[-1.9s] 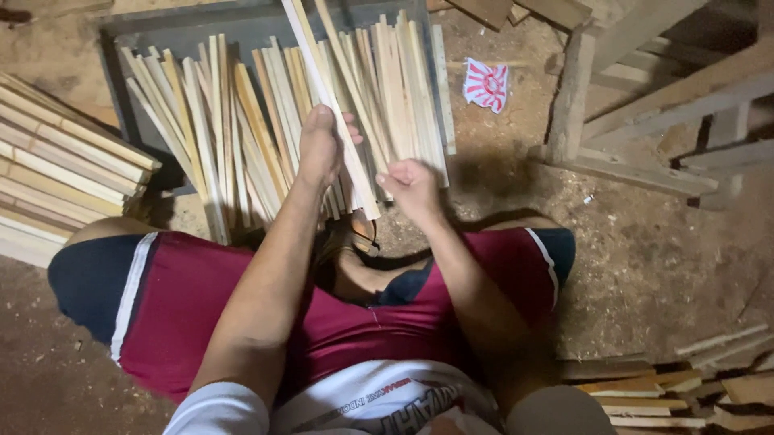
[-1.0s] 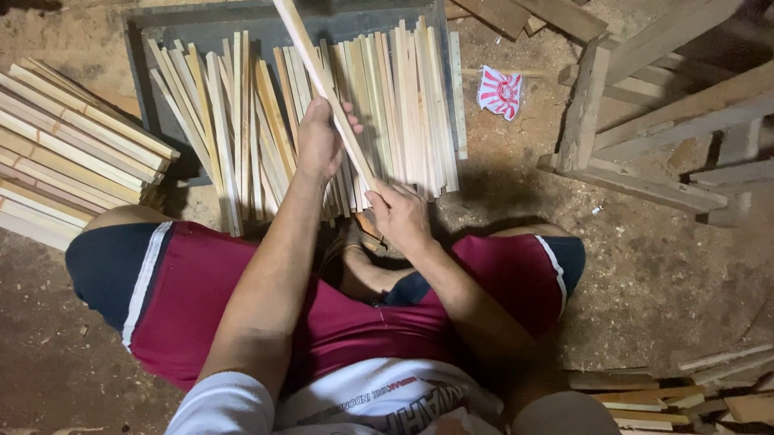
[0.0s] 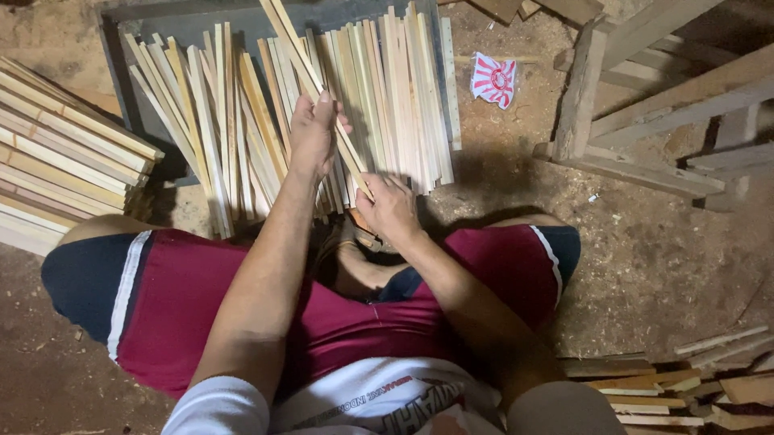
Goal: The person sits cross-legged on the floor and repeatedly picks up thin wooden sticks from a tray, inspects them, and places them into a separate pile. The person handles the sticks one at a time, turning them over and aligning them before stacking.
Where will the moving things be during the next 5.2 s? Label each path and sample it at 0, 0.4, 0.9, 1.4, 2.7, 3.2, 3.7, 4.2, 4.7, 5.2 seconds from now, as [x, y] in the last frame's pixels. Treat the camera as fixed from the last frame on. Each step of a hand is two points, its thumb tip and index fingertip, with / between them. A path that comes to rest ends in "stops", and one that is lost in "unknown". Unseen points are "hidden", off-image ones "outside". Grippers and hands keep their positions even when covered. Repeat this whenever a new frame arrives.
bundle of thin wooden sticks: [318, 94] [319, 92] [319, 91] [328, 109] [334, 105] [327, 107] [334, 105] [331, 104] [325, 93] [296, 96]
left hand: [326, 93]/[330, 97] [328, 95]/[336, 100] [324, 93]/[335, 98] [337, 105]/[335, 116] [335, 97]/[347, 101] [333, 103]/[339, 108] [339, 103]/[350, 114] [341, 108]/[343, 108] [336, 96]/[347, 107] [292, 78]/[306, 88]
right hand: [358, 191]/[359, 177] [360, 197]/[365, 175] [356, 190]/[362, 176] [444, 147]/[442, 150] [368, 180]/[373, 170] [360, 184]/[354, 173] [356, 187]/[364, 174] [347, 191]/[366, 170] [351, 194]/[359, 164] [365, 179]/[359, 172]

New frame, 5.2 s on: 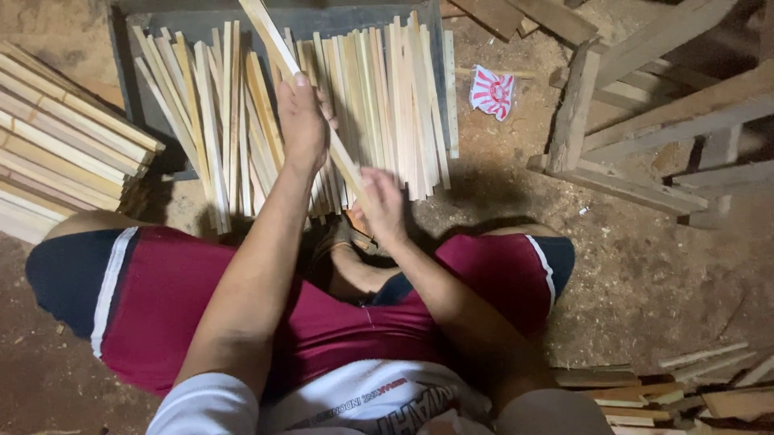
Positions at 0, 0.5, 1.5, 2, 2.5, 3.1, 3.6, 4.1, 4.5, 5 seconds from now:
bundle of thin wooden sticks: [304, 94] [310, 105] [386, 158] [396, 155] [397, 160] [410, 168] [408, 180] [358, 164] [365, 147] [384, 145]
thin rubber band: hidden hidden hidden hidden hidden hidden [484, 130] [393, 145] [416, 141] hidden
left hand: [301, 76]/[314, 87] [294, 54]/[300, 60] [410, 141]/[409, 148] [420, 141]/[419, 147] [422, 145]/[422, 149] [430, 156]/[427, 135] [419, 178]/[421, 190] [379, 107]/[371, 122] [404, 145]/[393, 132] [412, 161]/[397, 141]
right hand: [367, 179]/[360, 173] [370, 187]/[348, 196] [471, 149]/[477, 152] [489, 139]/[486, 140] [496, 140]/[492, 143] [429, 144]/[425, 143] [506, 120]/[482, 115] [396, 186]/[382, 183] [443, 130]/[443, 141] [403, 153]/[399, 148]

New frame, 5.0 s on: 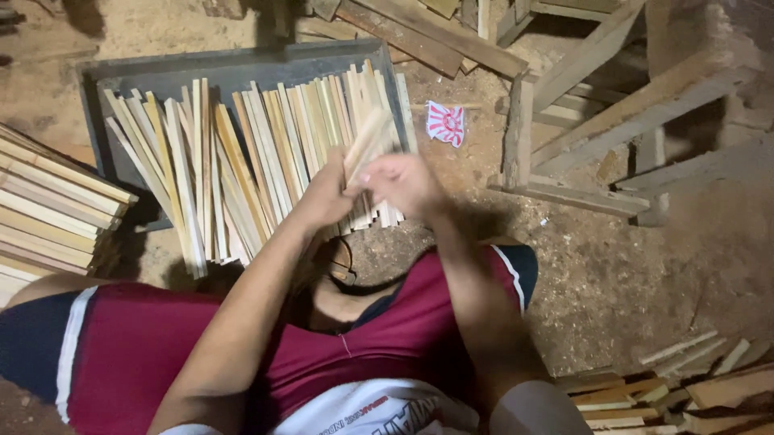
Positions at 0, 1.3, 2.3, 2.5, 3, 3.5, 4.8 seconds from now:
bundle of thin wooden sticks: [345, 175] [228, 135] [281, 149] [270, 149] [274, 159] [307, 168] [241, 135]
left hand: [371, 186]/[357, 170] [242, 117]/[254, 131] [283, 119]/[293, 113] [255, 111]/[266, 109] [260, 118]/[270, 123] [293, 131]/[315, 145] [248, 123]/[249, 130]
right hand: [362, 180]/[358, 175] [333, 199]/[326, 199] [301, 192]/[292, 179] [307, 201]/[307, 206] [308, 208]/[308, 216] [307, 180]/[310, 197] [329, 216]/[328, 186]

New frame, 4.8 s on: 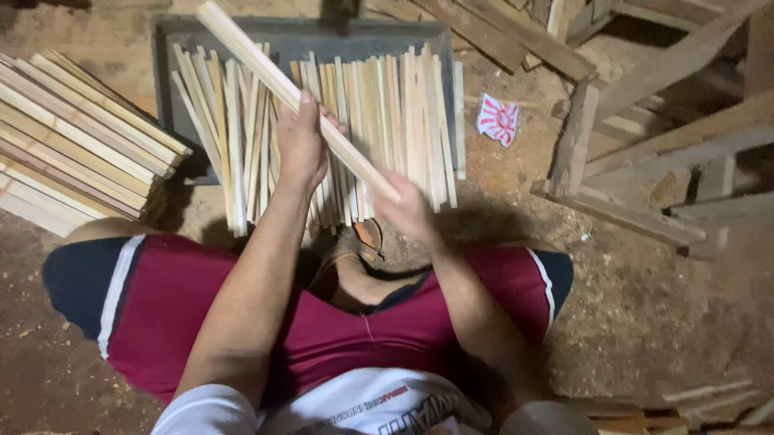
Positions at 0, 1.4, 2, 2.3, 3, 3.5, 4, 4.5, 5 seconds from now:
bundle of thin wooden sticks: [300, 104] [282, 140] [60, 137] [16, 154] [24, 147] hidden hidden hidden hidden
thin rubber band: hidden [290, 150] [77, 146] [28, 158] hidden hidden hidden hidden hidden
left hand: [310, 92]/[310, 100] [246, 98]/[222, 89] [48, 160]/[32, 153] [41, 176]/[11, 173] [78, 169]/[34, 165] [254, 117]/[247, 109] [384, 145]/[374, 127] [406, 164]/[399, 159] [408, 163]/[402, 160]
right hand: [371, 197]/[374, 167] [334, 212]/[334, 209] [154, 195]/[159, 178] [104, 200]/[112, 184] [114, 191]/[88, 168] [291, 147]/[293, 145] [428, 173]/[434, 169] [435, 181]/[443, 180] [437, 194]/[443, 194]

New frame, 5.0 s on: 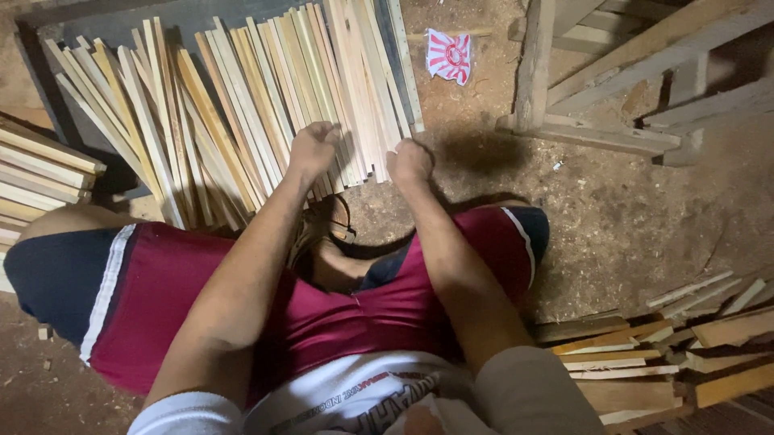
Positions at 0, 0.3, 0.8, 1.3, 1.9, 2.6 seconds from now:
pale thin wooden stick: hidden hidden [289, 94] [312, 132] [294, 108] [263, 93]
pale thin wooden stick: hidden hidden hidden [374, 69] [311, 66] [268, 90]
left hand: [340, 132]/[335, 128] [335, 132]/[335, 129] [294, 88]/[298, 89] [313, 122]/[318, 120] [306, 108]/[299, 103] [277, 99]/[275, 97]
right hand: [387, 156]/[394, 154] [389, 161]/[404, 158] [344, 191]/[342, 176] [392, 146]/[398, 144] [352, 168]/[362, 155] [336, 203]/[342, 177]

